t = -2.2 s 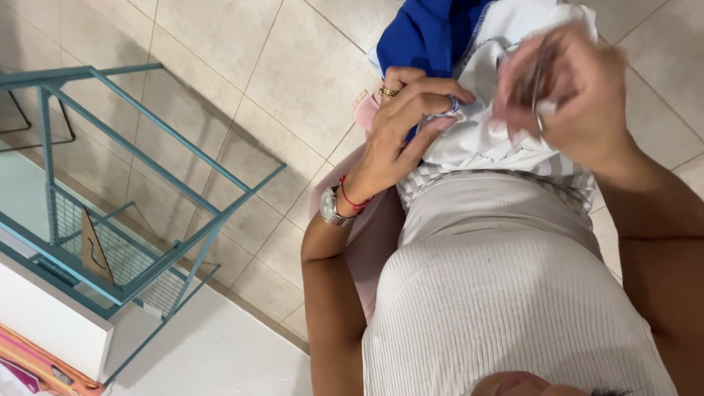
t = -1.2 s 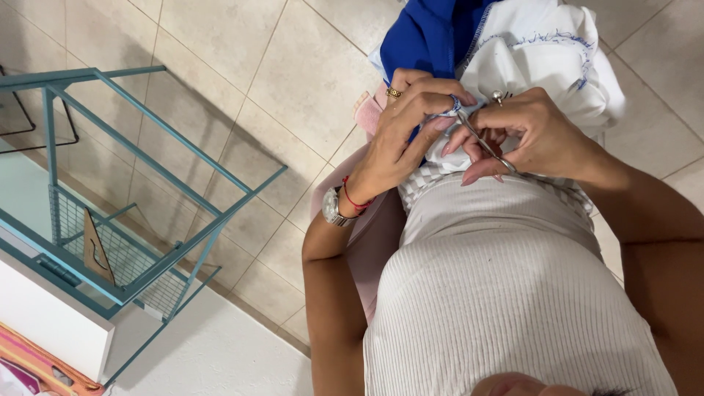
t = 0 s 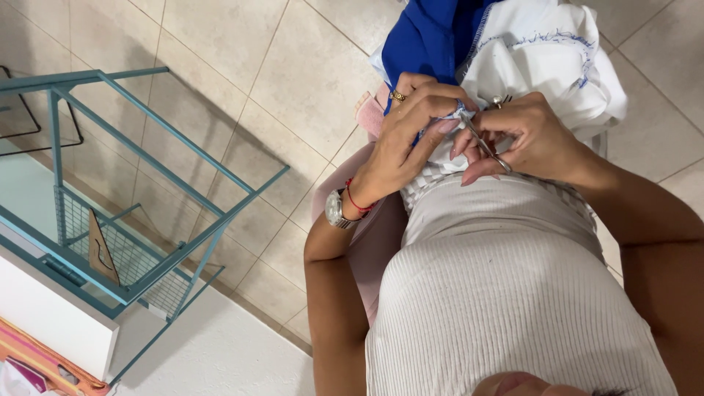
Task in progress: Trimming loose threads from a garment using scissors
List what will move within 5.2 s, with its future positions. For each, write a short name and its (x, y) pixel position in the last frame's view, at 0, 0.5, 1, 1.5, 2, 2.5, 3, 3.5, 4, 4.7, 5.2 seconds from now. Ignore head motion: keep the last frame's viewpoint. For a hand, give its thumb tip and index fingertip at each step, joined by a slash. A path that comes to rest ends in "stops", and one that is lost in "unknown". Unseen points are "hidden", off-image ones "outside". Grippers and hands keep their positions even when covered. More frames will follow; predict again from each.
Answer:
small metal scissors: (483, 143) (482, 145) (482, 144) (481, 141) (479, 145) (479, 146) (479, 146) (487, 134) (480, 146) (480, 144) (514, 108)
blue and white garment: (497, 63) (498, 64) (497, 64) (495, 65) (498, 65) (497, 67) (498, 67) (498, 65) (499, 67) (499, 66) (481, 49)
right hand: (460, 187)/(457, 153) (459, 188)/(456, 152) (456, 186)/(453, 151) (449, 173)/(463, 158) (455, 189)/(463, 161) (455, 190)/(460, 165) (456, 189)/(462, 162) (458, 170)/(466, 154) (459, 190)/(458, 163) (456, 187)/(460, 164) (466, 136)/(473, 94)

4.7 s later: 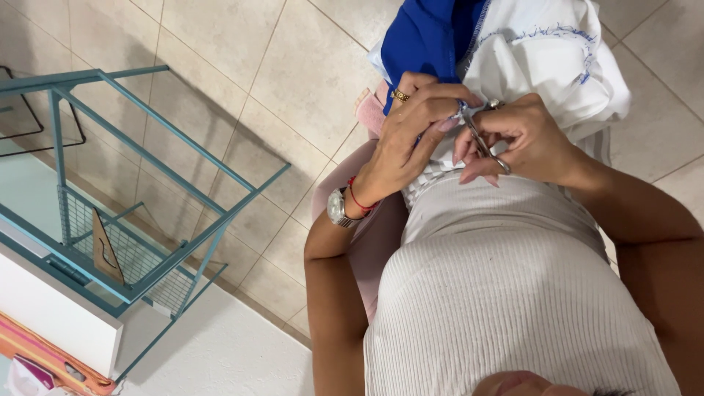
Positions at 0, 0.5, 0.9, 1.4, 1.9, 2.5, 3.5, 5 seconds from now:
small metal scissors: (481, 141) (515, 104) (536, 75) (527, 71) (494, 154) (483, 138) stops
blue and white garment: (499, 62) (481, 44) (484, 59) (471, 57) (493, 61) stops
left hand: (442, 122)/(464, 115) (447, 113)/(458, 107) (436, 107)/(448, 99) (450, 116)/(453, 106) (438, 110)/(450, 108) (439, 110)/(451, 108) (443, 116)/(457, 107) (438, 110)/(456, 104)
right hand: (457, 185)/(461, 161) (466, 134)/(474, 90) (475, 98)/(498, 76) (465, 91)/(497, 67) (471, 200)/(456, 146) (464, 187)/(449, 141) (469, 186)/(460, 147) (468, 186)/(461, 148)

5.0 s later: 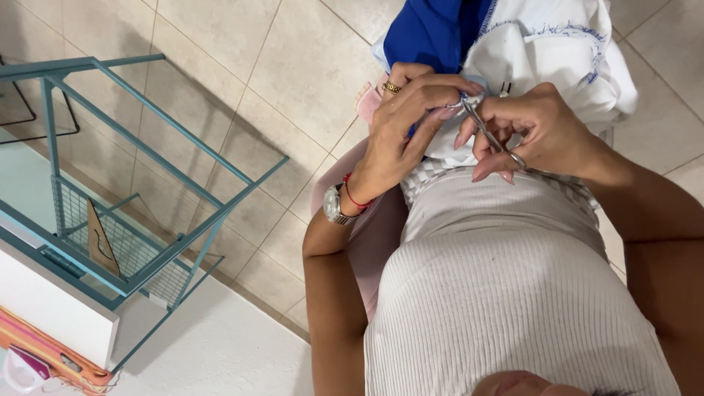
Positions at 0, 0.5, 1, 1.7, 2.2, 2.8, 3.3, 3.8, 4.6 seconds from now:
small metal scissors: (488, 133) (488, 132) (488, 127) (488, 136) (490, 131) (517, 94) (520, 113) (528, 88) (491, 147)
blue and white garment: (498, 57) (499, 57) (500, 56) (499, 57) (500, 57) (475, 51) (480, 58) (481, 50) (490, 56)
left hand: (444, 108)/(462, 102) (445, 108)/(463, 99) (446, 110)/(463, 105) (445, 109)/(463, 100) (452, 116)/(470, 105) (445, 119)/(462, 109) (470, 123)/(451, 95) (447, 113)/(458, 107) (437, 112)/(458, 113)
right hand: (472, 186)/(466, 147) (470, 187)/(466, 148) (466, 173)/(467, 141) (469, 185)/(465, 143) (467, 179)/(468, 144) (468, 122)/(483, 98) (469, 108)/(492, 91) (475, 104)/(500, 87) (476, 202)/(463, 149)

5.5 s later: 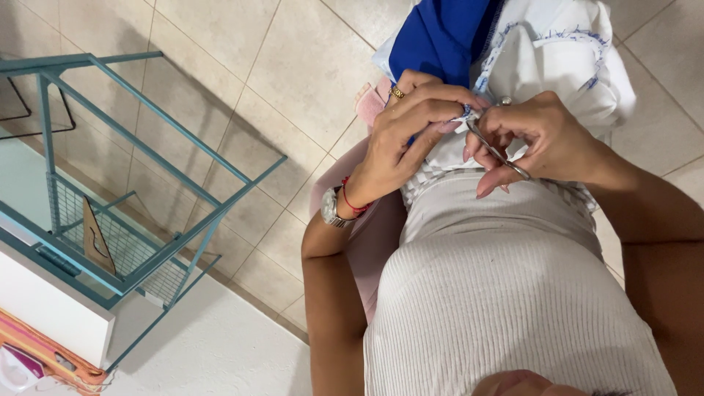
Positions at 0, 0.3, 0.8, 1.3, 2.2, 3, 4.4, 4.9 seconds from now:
small metal scissors: (495, 148) (495, 150) (494, 151) (488, 144) (491, 150) (492, 152) (542, 102) (521, 146)
right hand: (475, 197)/(470, 157) (474, 196)/(470, 157) (474, 196)/(469, 155) (467, 193)/(471, 158) (478, 201)/(474, 167) (477, 202)/(477, 173) (487, 108)/(514, 80) (470, 131)/(493, 122)

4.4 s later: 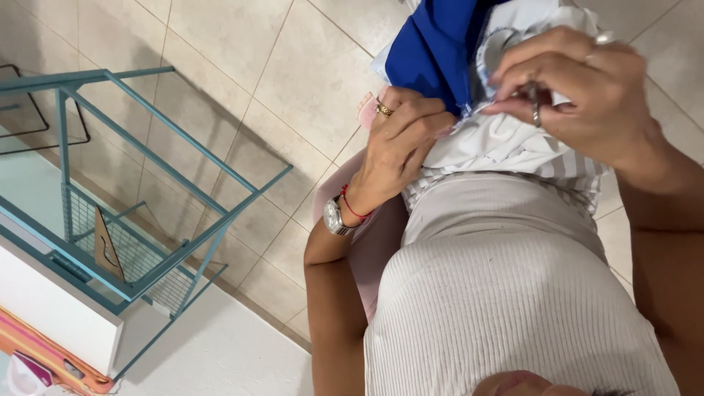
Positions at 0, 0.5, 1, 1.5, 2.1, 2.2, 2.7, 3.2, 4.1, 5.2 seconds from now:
small metal scissors: (533, 102) (516, 145) (509, 77) (489, 153) (490, 153) (491, 153) (492, 152) (484, 145) (487, 149) (490, 150)
blue and white garment: (480, 64) (491, 68) (464, 55) (478, 67) (474, 69) (474, 70) (475, 71) (476, 70) (480, 69) (483, 70)
right hand: (481, 109)/(506, 82) (466, 132)/(488, 123) (465, 80)/(490, 56) (475, 207)/(455, 164) (475, 206)/(455, 162) (475, 205)/(454, 161) (477, 201)/(455, 159) (467, 191)/(463, 162) (476, 198)/(460, 163) (473, 203)/(473, 171)

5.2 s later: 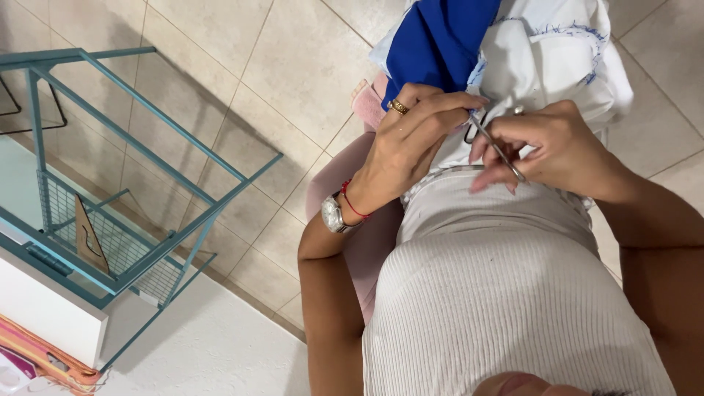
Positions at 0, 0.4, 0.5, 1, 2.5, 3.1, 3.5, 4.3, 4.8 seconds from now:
small metal scissors: (495, 146) (498, 147) (497, 145) (517, 107) (500, 81) (495, 151) (496, 151) (488, 143) (493, 153)
blue and white garment: (495, 62) (496, 63) (496, 63) (480, 56) (475, 47) (490, 59) stops
left hand: (455, 124)/(469, 117) (455, 127)/(470, 119) (456, 127)/(474, 119) (446, 127)/(464, 117) (447, 138)/(456, 146) (446, 126)/(462, 120) (451, 127)/(462, 113) (454, 133)/(467, 118) (447, 127)/(464, 125)
right hand: (476, 200)/(477, 167) (473, 196)/(481, 173) (467, 189)/(481, 166) (462, 129)/(490, 102) (451, 101)/(465, 83) (485, 206)/(456, 156) (483, 203)/(456, 158) (459, 183)/(472, 163) (473, 202)/(470, 174)

